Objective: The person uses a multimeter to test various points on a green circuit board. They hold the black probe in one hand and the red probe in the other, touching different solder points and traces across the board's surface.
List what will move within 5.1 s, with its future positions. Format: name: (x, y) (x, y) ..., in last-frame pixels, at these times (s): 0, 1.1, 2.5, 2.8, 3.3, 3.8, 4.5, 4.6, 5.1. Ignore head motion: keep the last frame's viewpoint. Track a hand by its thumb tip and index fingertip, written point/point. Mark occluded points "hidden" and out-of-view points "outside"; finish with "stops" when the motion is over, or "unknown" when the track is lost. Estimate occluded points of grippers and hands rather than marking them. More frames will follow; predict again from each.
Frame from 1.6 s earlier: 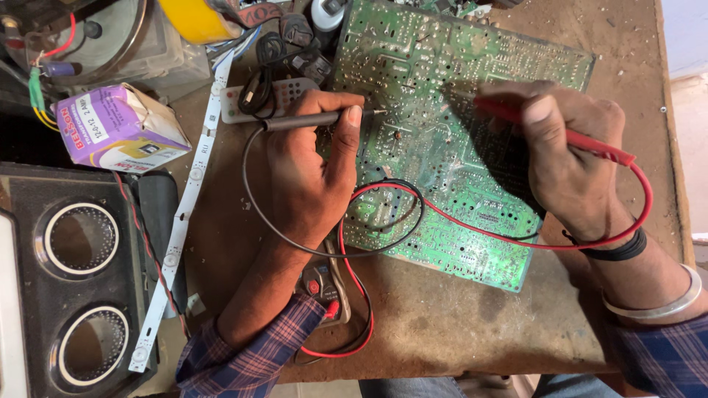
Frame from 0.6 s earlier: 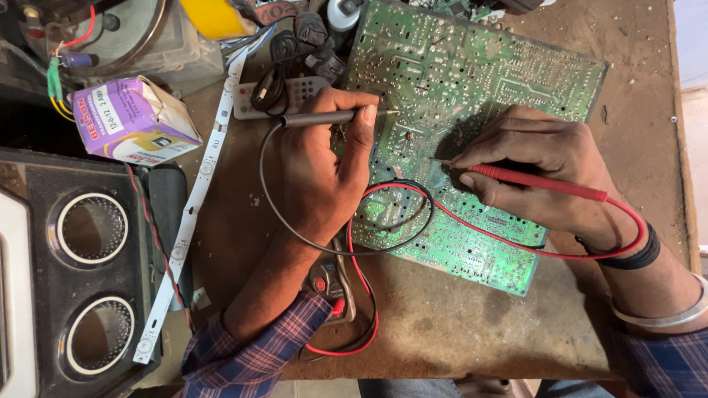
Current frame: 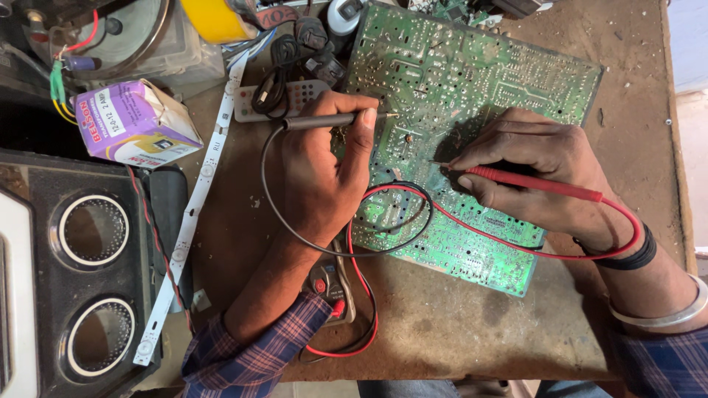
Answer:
red multimeter probe: (525, 181) (514, 179) (513, 182) (515, 176) (536, 160) (530, 174) (521, 176) stops
right hand: (463, 187)/(457, 166) (460, 185)/(453, 162) (469, 193)/(455, 168) (461, 182)/(457, 158) (477, 157)/(476, 139) (468, 179)/(460, 159) (465, 179)/(451, 159) stops

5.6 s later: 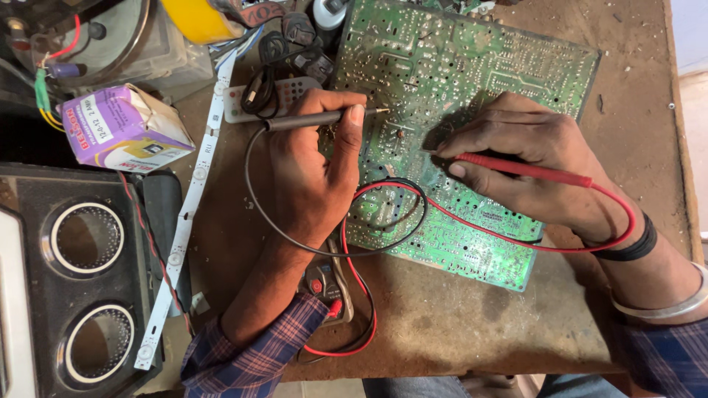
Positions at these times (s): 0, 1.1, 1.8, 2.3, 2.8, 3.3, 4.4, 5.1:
red multimeter probe: (515, 168) (518, 160) (529, 145) (538, 144) (569, 133) (581, 145) (557, 141) (544, 150)
right hand: (455, 174)/(443, 151) (457, 159)/(459, 135) (477, 131)/(508, 109) (482, 134)/(504, 129) (504, 114)/(508, 109) (515, 145)/(502, 144) (497, 133)/(491, 122) (476, 147)/(476, 135)

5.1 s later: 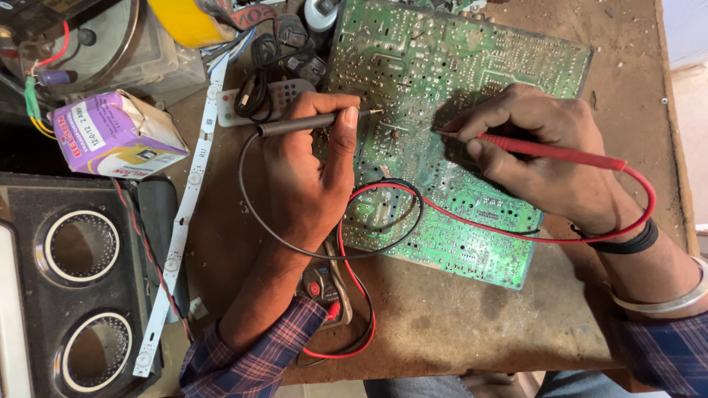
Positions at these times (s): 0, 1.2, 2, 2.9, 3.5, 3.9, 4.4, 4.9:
red multimeter probe: (537, 149) (619, 96) (593, 113) (550, 117) (514, 144) (507, 145) (515, 133) (506, 131)
right hand: (469, 147)/(469, 135) (581, 68)/(545, 99) (526, 86)/(524, 79) (496, 108)/(497, 83) (463, 144)/(457, 116) (458, 144)/(449, 117) (468, 124)/(492, 115) (469, 126)/(476, 111)

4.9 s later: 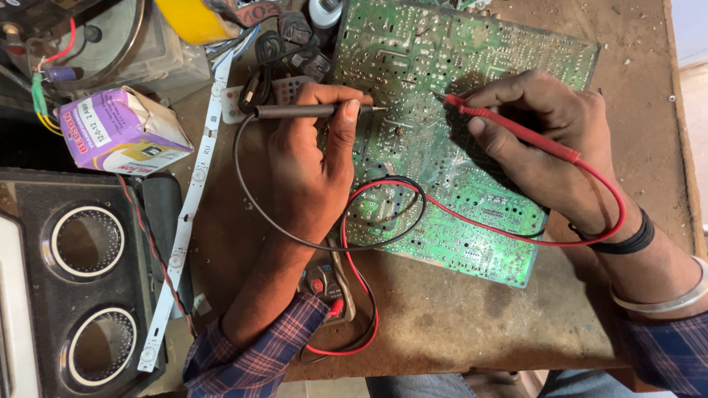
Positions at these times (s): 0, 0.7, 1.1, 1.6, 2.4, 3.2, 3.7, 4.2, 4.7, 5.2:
red multimeter probe: (510, 126) (530, 125) (532, 119) (530, 118) (557, 107) (535, 103) (534, 98) (541, 100) (544, 105) (567, 127)
right hand: (472, 122)/(480, 107) (500, 112)/(500, 111) (502, 106)/(505, 107) (500, 107)/(503, 106) (533, 87)/(536, 84) (500, 91)/(510, 86) (501, 88)/(510, 74) (512, 90)/(522, 82) (521, 96)/(523, 90) (534, 114)/(526, 111)

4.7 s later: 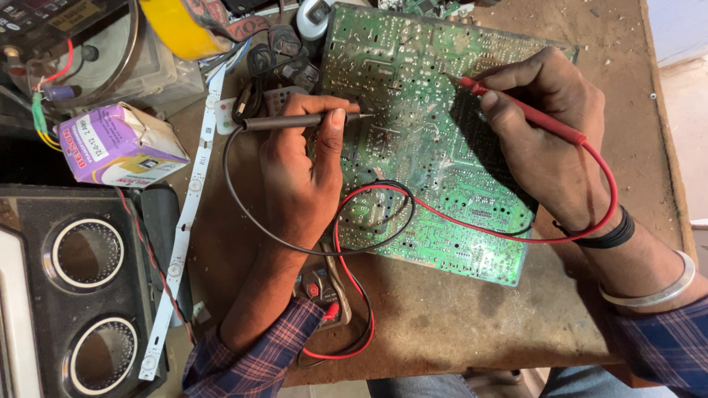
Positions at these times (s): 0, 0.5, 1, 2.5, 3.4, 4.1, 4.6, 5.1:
red multimeter probe: (520, 108) (543, 129) (537, 143) (537, 141) (537, 140) (540, 139) (540, 139) (522, 167)
right hand: (498, 100)/(500, 94) (511, 117)/(504, 115) (508, 132)/(495, 138) (505, 131)/(496, 139) (511, 133)/(496, 131) (514, 129)/(498, 128) (514, 130)/(498, 130) (485, 164)/(480, 166)

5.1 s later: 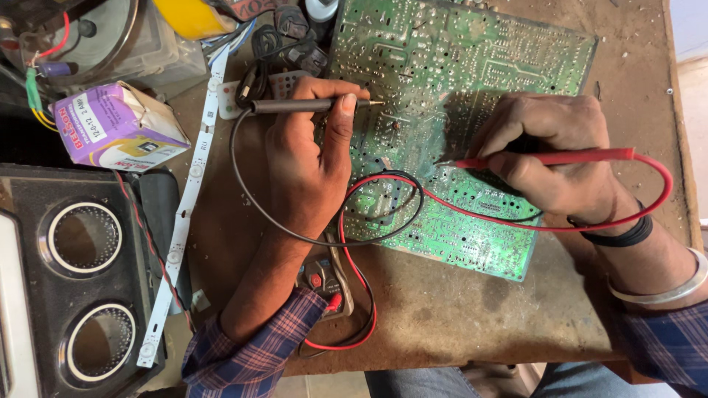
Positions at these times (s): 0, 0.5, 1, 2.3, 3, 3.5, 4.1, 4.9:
red multimeter probe: (540, 159) (543, 160) (527, 156) (504, 148) (496, 148) stops
right hand: (500, 155)/(495, 158) (500, 159)/(497, 159) (486, 148)/(484, 149) (466, 149)/(465, 138) (453, 153)/(453, 134) stops

